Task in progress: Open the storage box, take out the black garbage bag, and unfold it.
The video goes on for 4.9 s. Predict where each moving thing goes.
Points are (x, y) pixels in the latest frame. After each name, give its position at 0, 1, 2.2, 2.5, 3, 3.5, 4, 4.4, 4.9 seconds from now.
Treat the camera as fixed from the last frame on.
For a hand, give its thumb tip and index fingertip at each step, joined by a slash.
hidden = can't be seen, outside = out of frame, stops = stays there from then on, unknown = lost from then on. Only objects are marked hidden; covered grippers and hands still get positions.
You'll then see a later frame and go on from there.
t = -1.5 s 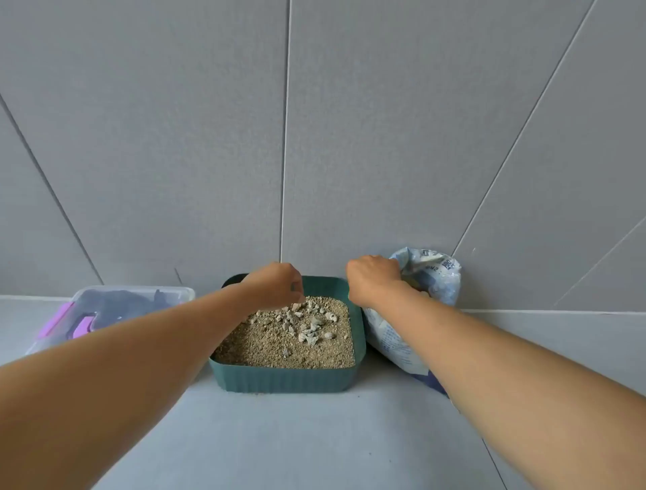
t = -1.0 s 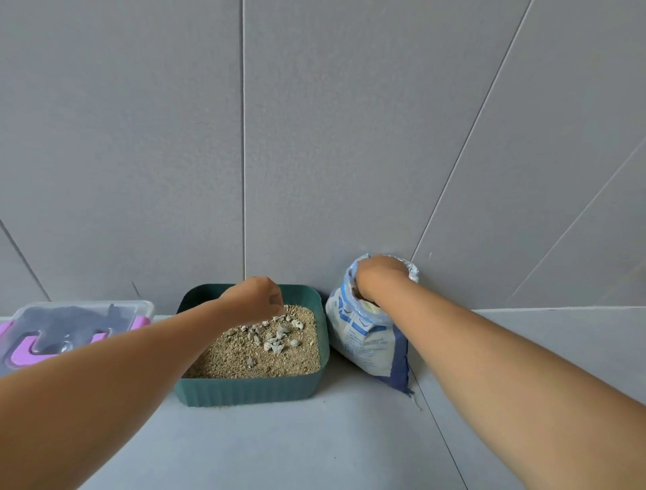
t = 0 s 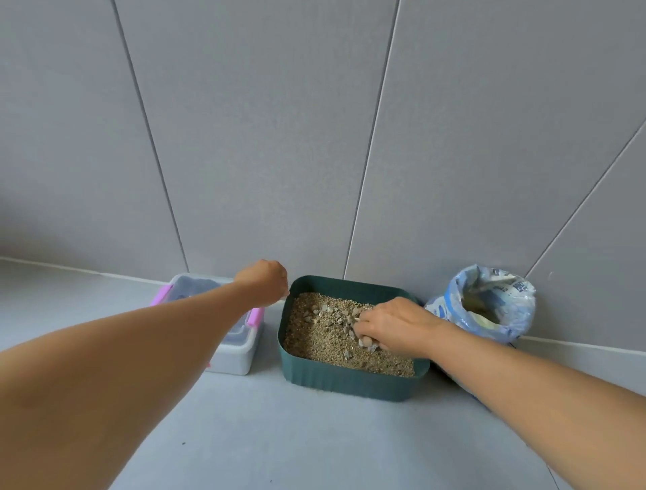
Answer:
red shovel with wooden handle: (402, 264) (368, 354) stops
clear storage box lid with pink handle: (205, 296) (201, 306) (193, 312) (209, 277) (212, 273) (220, 267) stops
black garbage bag: hidden hidden hidden (226, 320) (226, 320) (226, 320) (221, 317) (244, 296) (285, 274)
left hand: (283, 284)/(281, 288) (181, 291)/(163, 291) (160, 292)/(150, 301) (176, 257)/(174, 257) (195, 246)/(189, 251) (219, 247)/(196, 248) (212, 268)/(213, 266) (248, 260)/(247, 267) (271, 269)/(268, 276)
right hand: (378, 333)/(363, 337) (251, 306)/(252, 321) (251, 306)/(254, 316) (271, 266)/(268, 280) (265, 264)/(270, 280) (267, 262)/(279, 267) (212, 332)/(237, 308) (251, 282)/(256, 278) (297, 257)/(315, 261)

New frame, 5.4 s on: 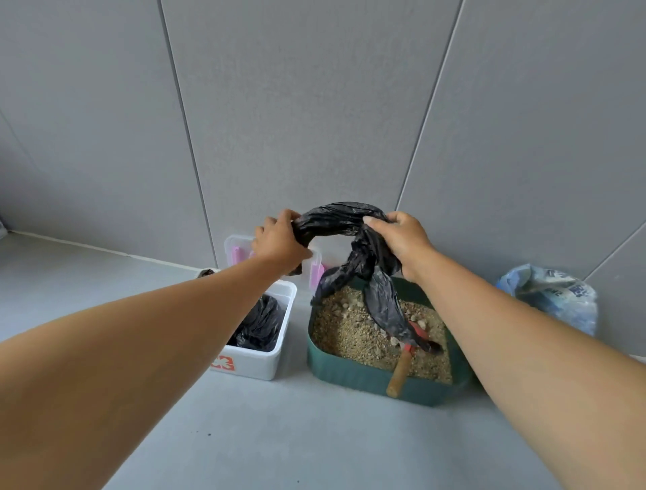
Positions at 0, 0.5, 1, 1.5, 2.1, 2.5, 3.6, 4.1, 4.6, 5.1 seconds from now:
black garbage bag: (355, 240) (348, 242) (323, 234) (321, 264) (304, 419) (326, 471) (329, 431) (315, 444) (315, 445) (314, 459)
left hand: (310, 252)/(297, 221) (356, 226)/(349, 227) (280, 226)/(287, 221) (303, 243)/(310, 253) (302, 388)/(302, 411) (297, 436)/(301, 453) (298, 422)/(298, 431) (313, 460)/(323, 413) (299, 481)/(318, 434) (302, 410)/(271, 390)
right hand: (359, 216)/(373, 223) (352, 188)/(361, 211) (361, 233)/(359, 228) (335, 231)/(323, 245) (311, 402)/(307, 430) (336, 465)/outside (378, 408)/(366, 413) (340, 424)/(354, 419) (338, 468)/(346, 415) outside/(334, 422)

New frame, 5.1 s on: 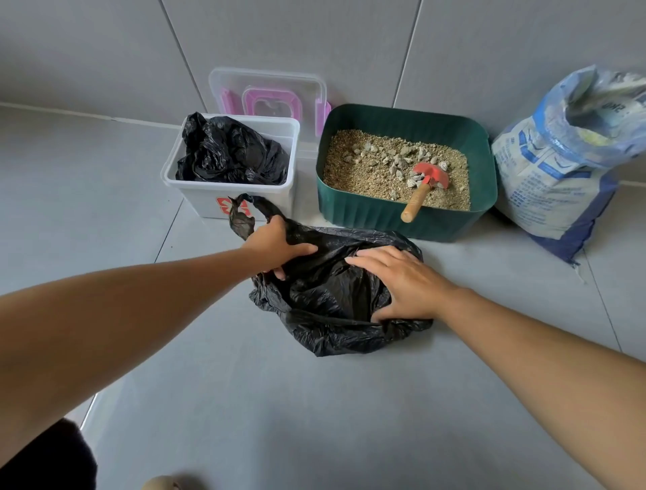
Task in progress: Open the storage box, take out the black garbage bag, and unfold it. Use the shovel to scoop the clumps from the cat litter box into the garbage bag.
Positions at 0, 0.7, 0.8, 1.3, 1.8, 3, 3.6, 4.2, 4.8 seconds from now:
red shovel with wooden handle: (424, 188) (424, 188) (424, 188) (424, 188) (424, 188) (468, 110) (461, 104) (467, 90) (466, 110)
black garbage bag: (331, 288) (333, 274) (333, 275) (333, 279) (350, 269) stops
left hand: (316, 246)/(284, 232) (316, 267)/(309, 246) (310, 277)/(318, 247) (306, 256)/(304, 219) (334, 197)/(328, 198) (313, 163)/(314, 155) (317, 168)/(319, 170) stops
right hand: (369, 317)/(349, 254) (361, 296)/(398, 300) (358, 293)/(384, 293) (375, 310)/(367, 285) (341, 205)/(347, 212) (464, 75)/(479, 92) (468, 68)/(473, 90) (481, 54)/(481, 79) (466, 76)/(474, 87)

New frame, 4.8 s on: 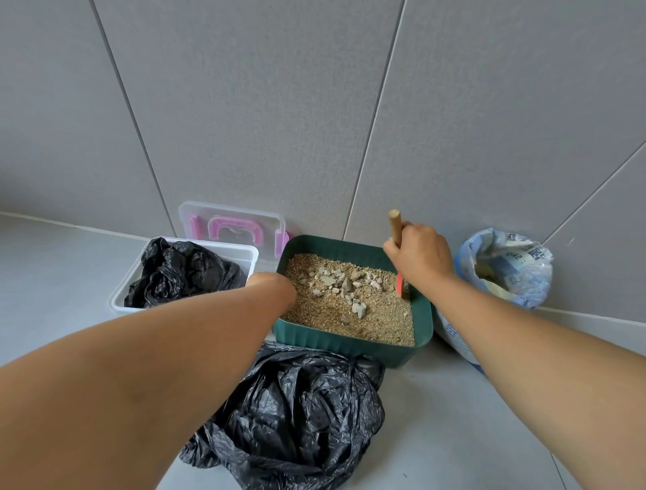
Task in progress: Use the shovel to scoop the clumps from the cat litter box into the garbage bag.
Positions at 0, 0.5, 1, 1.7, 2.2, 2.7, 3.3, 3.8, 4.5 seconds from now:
red shovel with wooden handle: (399, 257) (400, 258) (373, 249) (364, 239) (370, 243) (362, 235) (358, 242) (365, 239) (358, 254)
right hand: (395, 235)/(402, 243) (393, 237)/(400, 244) (370, 231)/(380, 246) (357, 218)/(366, 230) (363, 221)/(371, 233) (360, 211)/(365, 227) (353, 219)/(361, 232) (361, 214)/(368, 229) (352, 228)/(357, 245)

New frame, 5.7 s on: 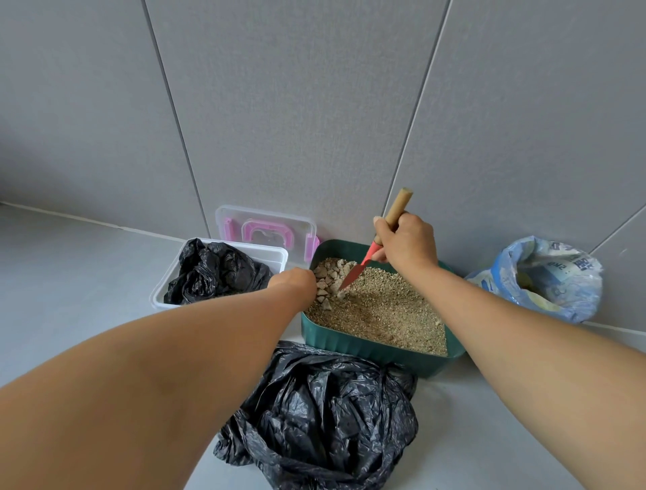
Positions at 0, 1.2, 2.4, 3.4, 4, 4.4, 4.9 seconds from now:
red shovel with wooden handle: (376, 245) (372, 247) (399, 287) (366, 307) (365, 308) (364, 308) (364, 301)
right hand: (376, 214)/(380, 233) (380, 222)/(381, 236) (413, 300)/(415, 305) (381, 312)/(388, 321) (379, 314)/(385, 322) (379, 312)/(381, 315) (378, 307)/(376, 303)

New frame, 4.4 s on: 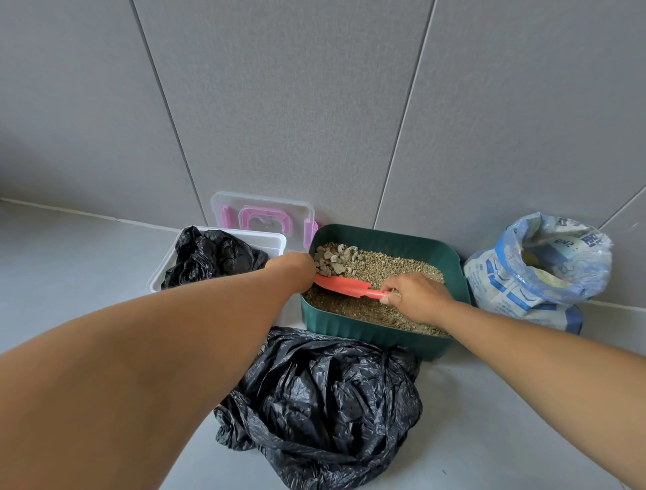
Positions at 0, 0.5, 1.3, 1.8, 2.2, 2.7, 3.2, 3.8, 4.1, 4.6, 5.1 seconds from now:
red shovel with wooden handle: (365, 291) (365, 285) (378, 274) (380, 318) (389, 290) (374, 283) (373, 278) (363, 277) (361, 274) (368, 275) (380, 284)
left hand: (300, 269)/(296, 271) (300, 270)/(297, 272) (296, 270)/(295, 277) (291, 269)/(299, 278) (307, 273)/(307, 272) (301, 265)/(298, 266) (295, 272)/(297, 266) (296, 267)/(297, 262) (296, 267)/(300, 260) (298, 267)/(300, 264) (290, 270)/(293, 256)
right hand: (380, 295)/(382, 298) (379, 290)/(377, 286) (395, 285)/(393, 280) (409, 321)/(400, 308) (407, 297)/(407, 292) (383, 282)/(395, 294) (383, 280)/(398, 294) (372, 280)/(376, 286) (373, 279)/(375, 277) (381, 282)/(380, 277) (400, 290)/(395, 282)

